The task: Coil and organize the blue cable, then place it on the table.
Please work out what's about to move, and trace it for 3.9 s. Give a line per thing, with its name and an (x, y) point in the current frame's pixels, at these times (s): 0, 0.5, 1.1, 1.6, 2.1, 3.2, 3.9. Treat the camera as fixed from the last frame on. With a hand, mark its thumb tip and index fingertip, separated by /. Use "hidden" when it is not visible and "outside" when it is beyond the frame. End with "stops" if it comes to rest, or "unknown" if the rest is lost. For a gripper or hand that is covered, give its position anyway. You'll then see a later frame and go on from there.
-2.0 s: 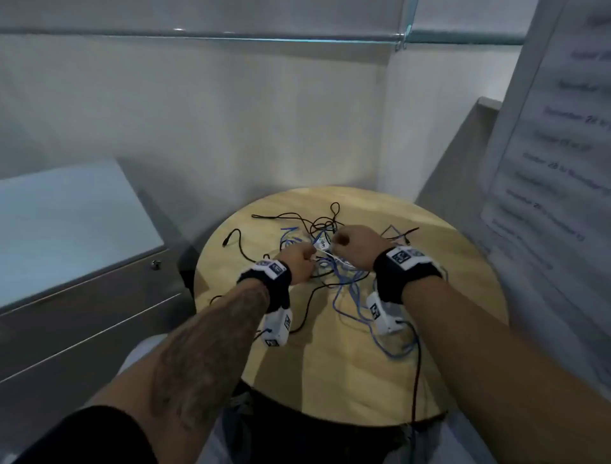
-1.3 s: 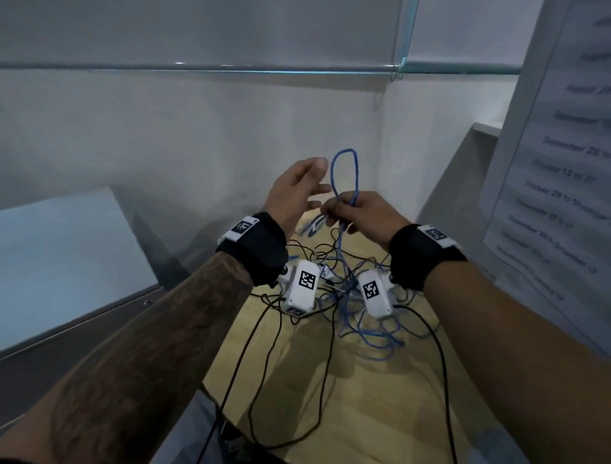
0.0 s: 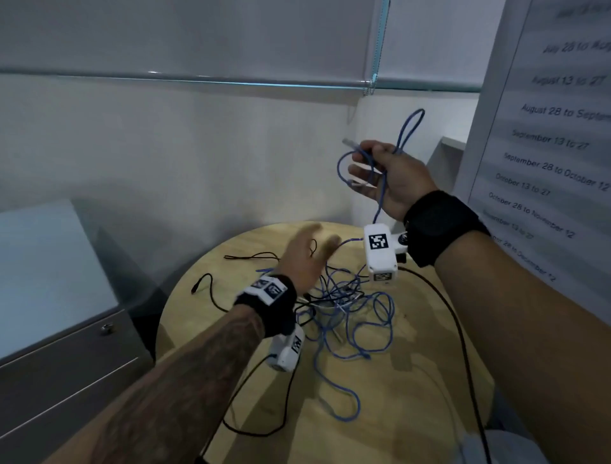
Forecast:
blue network cable: (384, 167) (340, 225) (389, 165) (354, 187) (339, 221) (362, 300) (337, 291)
left hand: (335, 239)/(321, 230) (338, 222)/(336, 241) (326, 236)/(330, 249) (337, 225)/(338, 237) (325, 236)/(328, 253) (283, 252)/(282, 263) (316, 263)/(316, 272)
right hand: (377, 147)/(364, 147) (340, 224)/(339, 224) (383, 151)/(383, 163) (336, 196)/(335, 183) (329, 230)/(330, 218) (361, 285)/(371, 304) (356, 289)/(358, 293)

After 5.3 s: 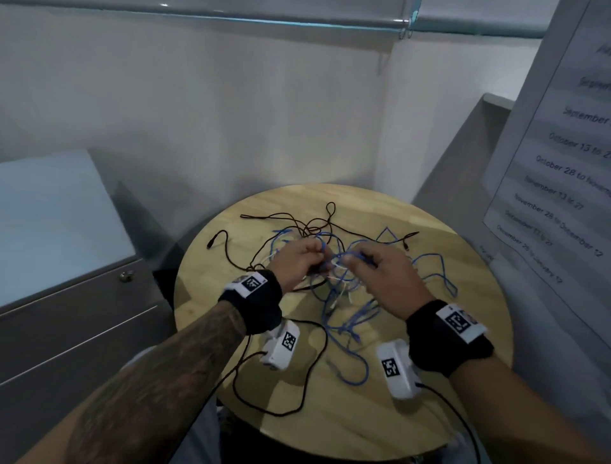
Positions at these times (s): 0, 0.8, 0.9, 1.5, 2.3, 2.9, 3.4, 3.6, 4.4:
blue network cable: (346, 262) (315, 278) (319, 272) (343, 265) (344, 265) (319, 262) (335, 267) (344, 265) (328, 257)
left hand: (319, 254)/(327, 258) (297, 239)/(307, 241) (305, 242)/(315, 245) (332, 252)/(341, 255) (340, 266)/(353, 280) (303, 238)/(315, 236) (334, 259)/(340, 274) (338, 259)/(353, 269) (321, 249)/(329, 260)
right hand: (345, 258)/(349, 272) (316, 289)/(331, 306) (320, 281)/(330, 296) (355, 252)/(348, 259) (357, 241)/(356, 249) (329, 290)/(329, 301) (339, 258)/(339, 271) (357, 244)/(356, 254) (336, 259)/(334, 268)

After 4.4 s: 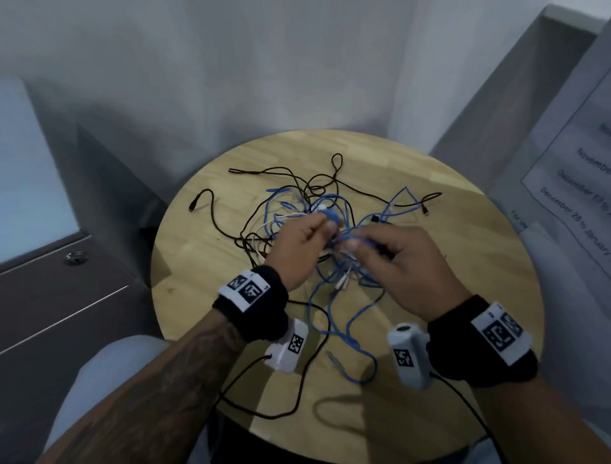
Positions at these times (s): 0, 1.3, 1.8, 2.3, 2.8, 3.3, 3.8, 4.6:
blue network cable: (336, 234) (361, 253) (285, 220) (357, 251) (330, 239) (332, 240) (322, 243) (331, 254)
left hand: (327, 222)/(336, 234) (356, 243)/(363, 275) (257, 186)/(274, 184) (354, 241)/(360, 267) (313, 206)/(317, 230) (320, 207)/(327, 235) (311, 211)/(303, 230) (317, 210)/(303, 241)
right hand: (348, 241)/(344, 252) (392, 207)/(387, 217) (331, 282)/(337, 299) (387, 218)/(381, 229) (345, 245)/(331, 249) (346, 245)/(345, 248) (336, 247)/(327, 235) (355, 245)/(349, 239)

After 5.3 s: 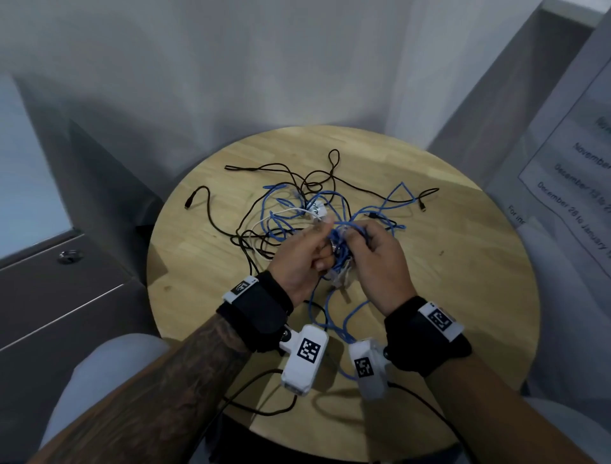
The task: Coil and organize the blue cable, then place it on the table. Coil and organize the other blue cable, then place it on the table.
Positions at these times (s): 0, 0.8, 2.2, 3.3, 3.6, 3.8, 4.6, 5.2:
blue network cable: (339, 249) (367, 273) (342, 246) (359, 268) (347, 254) (337, 244) (329, 255) (211, 239)
blue network cable: (342, 325) (342, 325) (342, 325) (342, 325) (342, 325) (342, 325) (342, 325) (367, 272)
tangle of black, white and blue cables: (307, 206) (307, 206) (307, 206) (307, 206) (307, 206) (307, 206) (307, 206) (301, 220)
left hand: (333, 220)/(321, 243) (366, 264)/(350, 276) (333, 224)/(351, 226) (353, 245)/(359, 247) (335, 233)/(348, 236) (326, 217)/(342, 219) (331, 240)/(339, 233) (209, 221)/(211, 221)
right hand: (347, 229)/(342, 240) (413, 173)/(401, 183) (328, 252)/(339, 218) (393, 202)/(385, 214) (397, 211)/(406, 206) (362, 235)/(357, 233) (344, 252)/(339, 253) (277, 315)/(271, 276)

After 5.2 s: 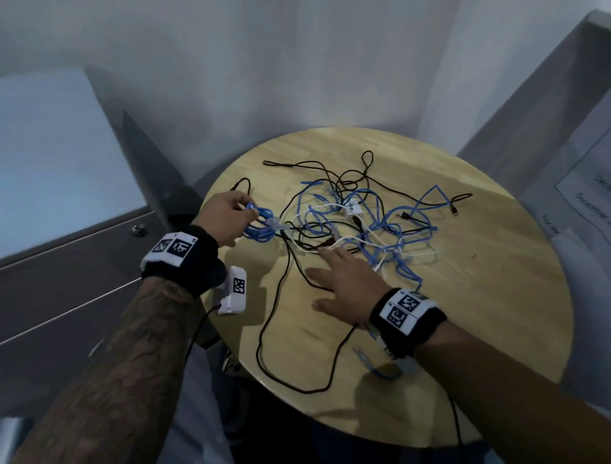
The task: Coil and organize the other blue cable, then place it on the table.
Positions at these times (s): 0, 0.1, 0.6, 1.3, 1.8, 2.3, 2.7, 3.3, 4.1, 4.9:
blue network cable: (261, 225) (249, 233) (268, 261) (267, 255) stops
blue network cable: (401, 268) (404, 257) (430, 228) (463, 238) (472, 248) (511, 241) (539, 228) (522, 188) (496, 197) (599, 187)
tangle of black, white and blue cables: (344, 212) (344, 214) (366, 205) (385, 202) (413, 199) (426, 216) (429, 218) (413, 227) (413, 227) (406, 215)
left hand: (256, 209)/(257, 209) (247, 218)/(248, 220) (265, 248)/(257, 241) (452, 250)/(439, 229) (436, 196)/(450, 195) (463, 194)/(447, 139) (438, 180)/(424, 193) (456, 206)/(456, 194) (444, 198)/(444, 207) (405, 226)/(394, 199)
right hand: (313, 302)/(307, 266) (331, 288)/(318, 267) (383, 255)/(379, 241) (489, 202)/(476, 208) (467, 225)/(475, 196) (526, 192)/(515, 182) (560, 187)/(547, 177) (521, 142)/(494, 150) (458, 193)/(453, 168) (551, 172)/(570, 202)

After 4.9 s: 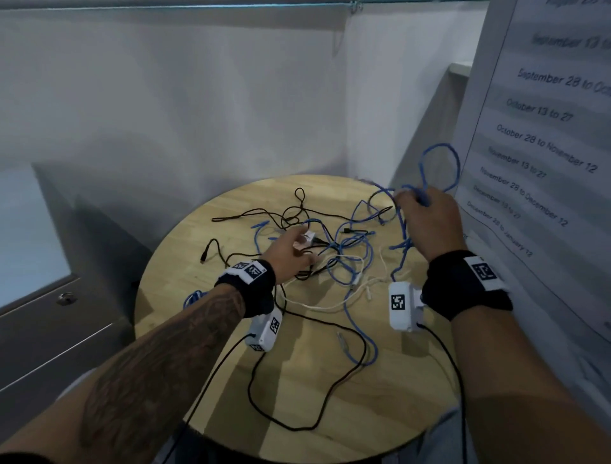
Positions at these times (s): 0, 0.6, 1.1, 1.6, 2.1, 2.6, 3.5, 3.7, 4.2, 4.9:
blue network cable: (415, 199) (394, 220) (391, 217) (364, 260) (357, 268) (277, 307) (326, 322) (355, 315) (313, 332) (347, 302)
tangle of black, white and blue cables: (315, 244) (307, 247) (316, 230) (300, 233) stops
left hand: (318, 254)/(309, 232) (286, 299)/(300, 293) (305, 245)/(306, 239) (303, 251)/(313, 260) (286, 299)/(284, 308) (240, 263)/(251, 272) (265, 276)/(276, 288) (266, 257)/(276, 256) (284, 283)/(295, 287) (257, 268)/(268, 268)
right hand: (398, 192)/(416, 213) (371, 209)/(394, 230) (370, 208)/(393, 228) (334, 243)/(358, 259) (334, 272)/(354, 279) (333, 354)/(313, 309) (301, 243)/(304, 254) (288, 286)/(277, 293) (280, 308)/(280, 324) (264, 328)/(282, 345)

